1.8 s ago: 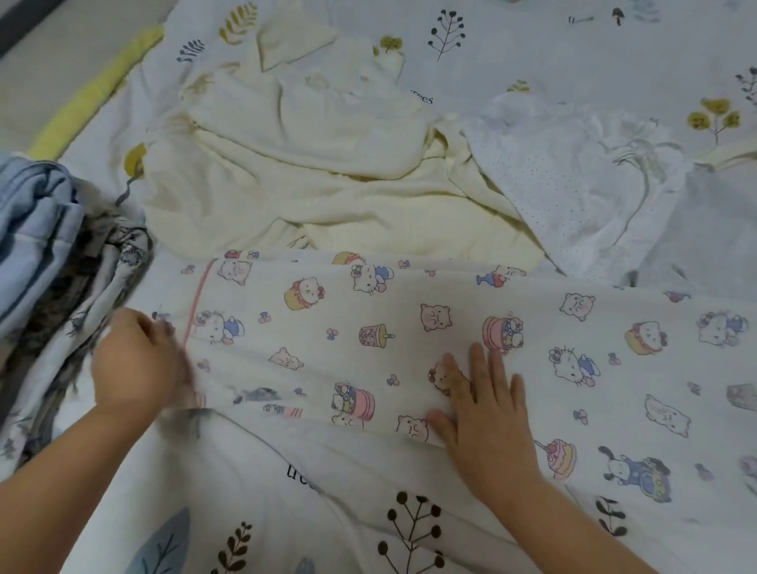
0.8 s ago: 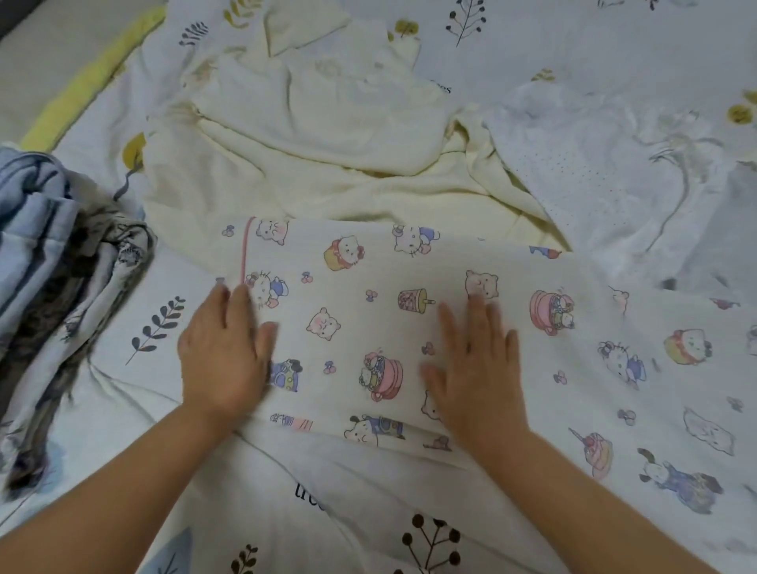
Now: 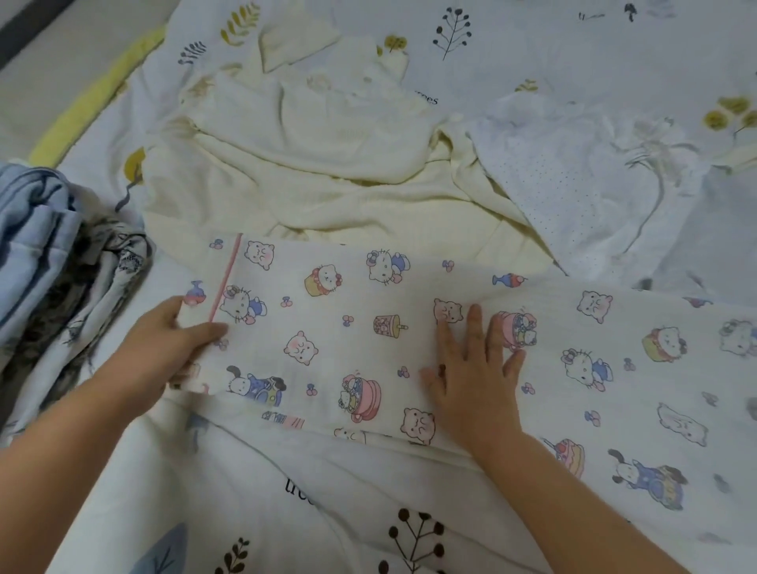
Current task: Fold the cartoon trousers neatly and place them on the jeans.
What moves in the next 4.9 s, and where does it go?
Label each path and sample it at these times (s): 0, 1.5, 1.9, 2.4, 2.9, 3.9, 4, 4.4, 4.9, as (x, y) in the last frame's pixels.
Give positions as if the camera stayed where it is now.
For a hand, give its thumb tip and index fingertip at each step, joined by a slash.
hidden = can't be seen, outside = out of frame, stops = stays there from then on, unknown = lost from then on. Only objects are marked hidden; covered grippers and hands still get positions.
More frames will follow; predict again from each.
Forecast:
cartoon print trousers: (532, 367) (683, 403) (668, 408) (691, 413) (713, 377) (555, 394) (556, 393) (583, 383) (548, 379)
left hand: (224, 328)/(217, 314) (540, 390)/(496, 323) (638, 378)/(649, 324) (631, 405)/(616, 348) (646, 205)/(704, 267) (614, 316)/(614, 290) (658, 324)/(636, 297) (626, 249)/(599, 249) (551, 367)/(519, 305)
right hand: (422, 359)/(447, 308) (589, 409)/(634, 364) outside outside (660, 400)/(665, 381) (656, 470)/(674, 439) (653, 467)/(663, 463) (671, 511)/(702, 521) (573, 430)/(630, 386)

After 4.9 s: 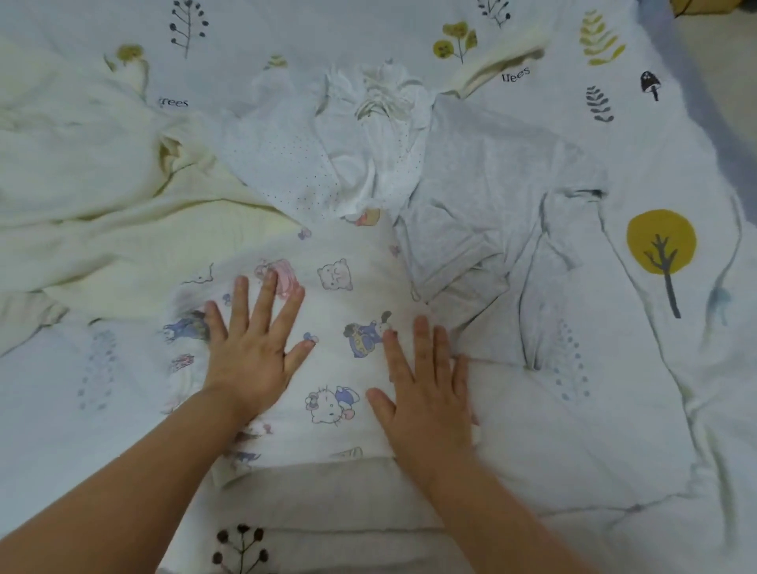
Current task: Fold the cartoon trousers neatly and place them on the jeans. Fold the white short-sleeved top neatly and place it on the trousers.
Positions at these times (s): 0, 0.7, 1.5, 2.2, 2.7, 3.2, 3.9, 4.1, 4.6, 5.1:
cartoon print trousers: (325, 349) (343, 349) (108, 325) outside outside outside outside outside stops
left hand: (314, 339)/(292, 286) (232, 382)/(202, 336) unknown
right hand: (370, 385)/(394, 328) (377, 338)/(394, 295) unknown

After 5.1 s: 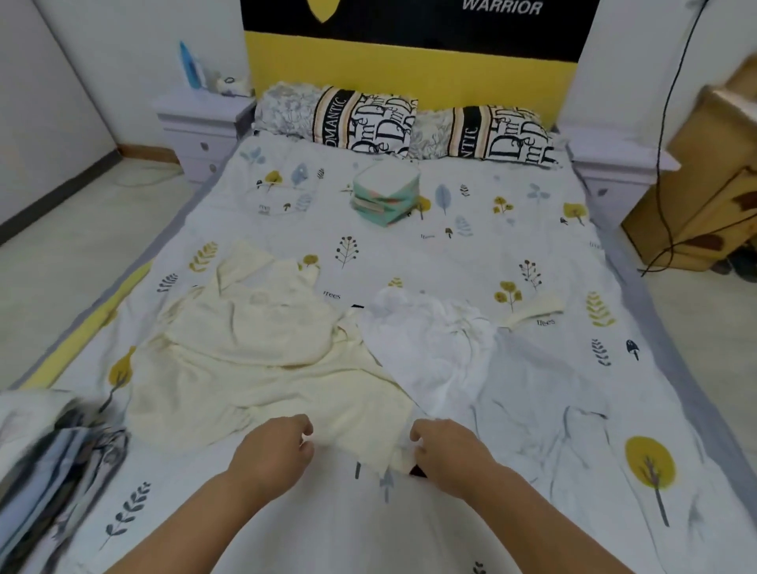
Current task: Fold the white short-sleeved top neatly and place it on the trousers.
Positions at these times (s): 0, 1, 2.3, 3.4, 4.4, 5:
white dotted short-sleeved top: (426, 343) (425, 353) (492, 345) (408, 445) (431, 486) (510, 482)
left hand: (311, 428)/(313, 414) (388, 348)/(379, 356) (233, 79)/(260, 63) (40, 61)/(54, 24) (121, 147)/(34, 136) unknown
right hand: (420, 436)/(409, 428) (392, 396)/(390, 385) (706, 170)/(680, 203) unknown

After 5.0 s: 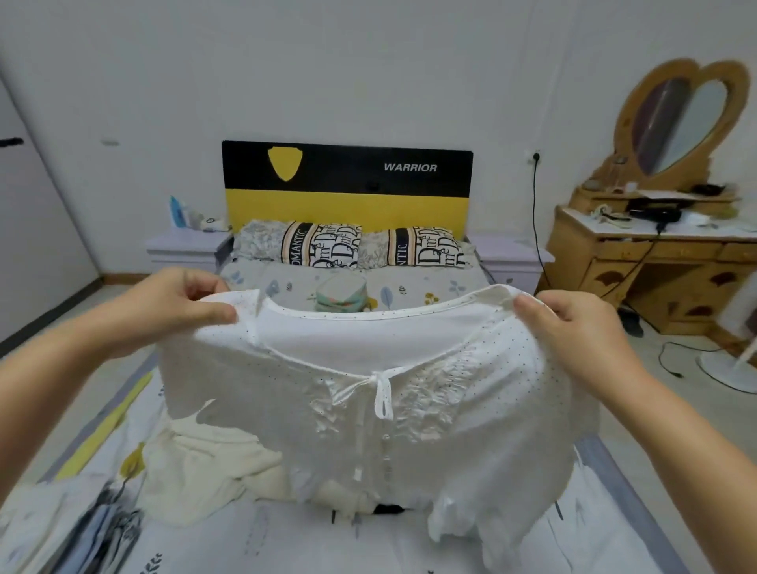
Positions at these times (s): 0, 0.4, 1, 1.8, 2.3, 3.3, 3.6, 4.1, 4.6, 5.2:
white dotted short-sleeved top: (384, 420) (380, 421) (346, 480) (354, 501) (356, 492) (356, 497) (360, 492) (364, 491) (365, 500) (359, 498)
left hand: (239, 313)/(227, 322) (216, 228)/(194, 258) (287, 406)/(279, 414) (294, 430)/(291, 425) (274, 423)/(269, 430) (300, 422)/(300, 420) (357, 420)/(360, 420) (370, 423)/(366, 423) (394, 416)/(395, 404) (317, 418)/(313, 418)
right hand: (517, 293)/(544, 336) (538, 236)/(533, 276) (421, 423)/(428, 431) (415, 441)/(426, 439) (430, 443)/(433, 445) (408, 458)/(406, 443) (414, 439)/(414, 441) (403, 446)/(402, 445) (405, 452)/(409, 456) (410, 431)/(406, 417)

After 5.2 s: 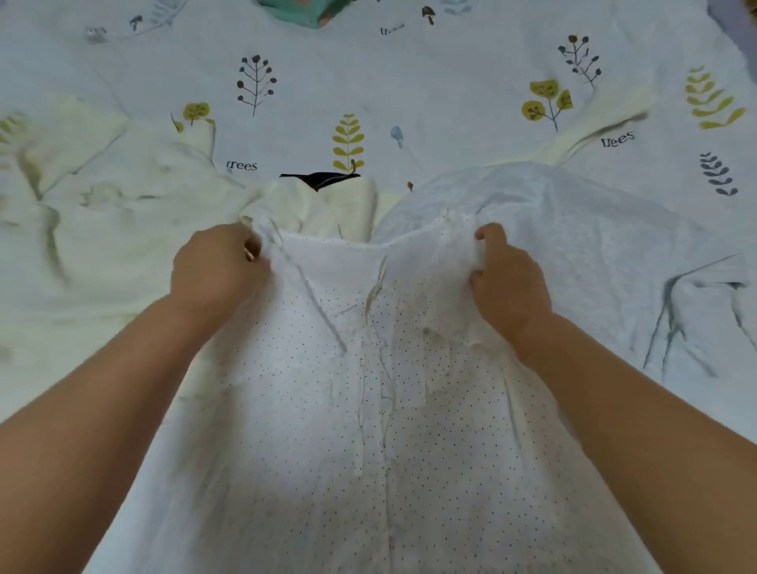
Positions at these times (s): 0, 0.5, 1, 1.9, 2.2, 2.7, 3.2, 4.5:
white dotted short-sleeved top: (378, 414) (376, 431) (375, 470) (398, 511) (396, 537) (388, 487) (390, 482) (377, 316)
left hand: (261, 251)/(254, 251) (296, 287)/(284, 243) (233, 409)/(218, 358) outside/(178, 530) outside/(378, 526) outside/(344, 502) outside (275, 342)/(242, 338)
right hand: (488, 266)/(479, 233) (440, 299)/(460, 253) (484, 417)/(477, 366) outside/(633, 571) outside outside/(432, 535) outside/(510, 573) (471, 339)/(504, 329)

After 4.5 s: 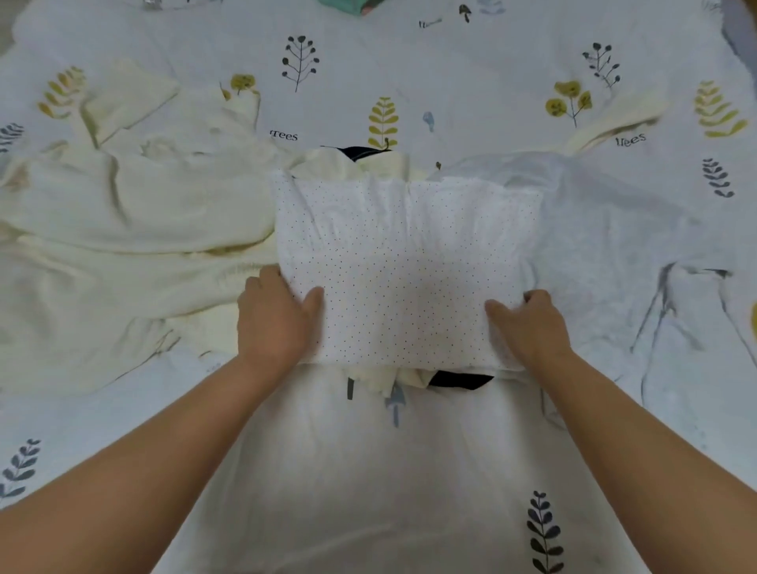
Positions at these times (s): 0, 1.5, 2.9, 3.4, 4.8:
white dotted short-sleeved top: (405, 275) (378, 479) (297, 484) (302, 484) hidden
left hand: (314, 288)/(282, 283) (363, 468)/(351, 404) (247, 416)/(208, 378) (301, 464)/(234, 395) unknown
right hand: (487, 301)/(515, 298) (424, 454)/(450, 401) (304, 505)/(324, 435) (342, 469)/(373, 409) unknown

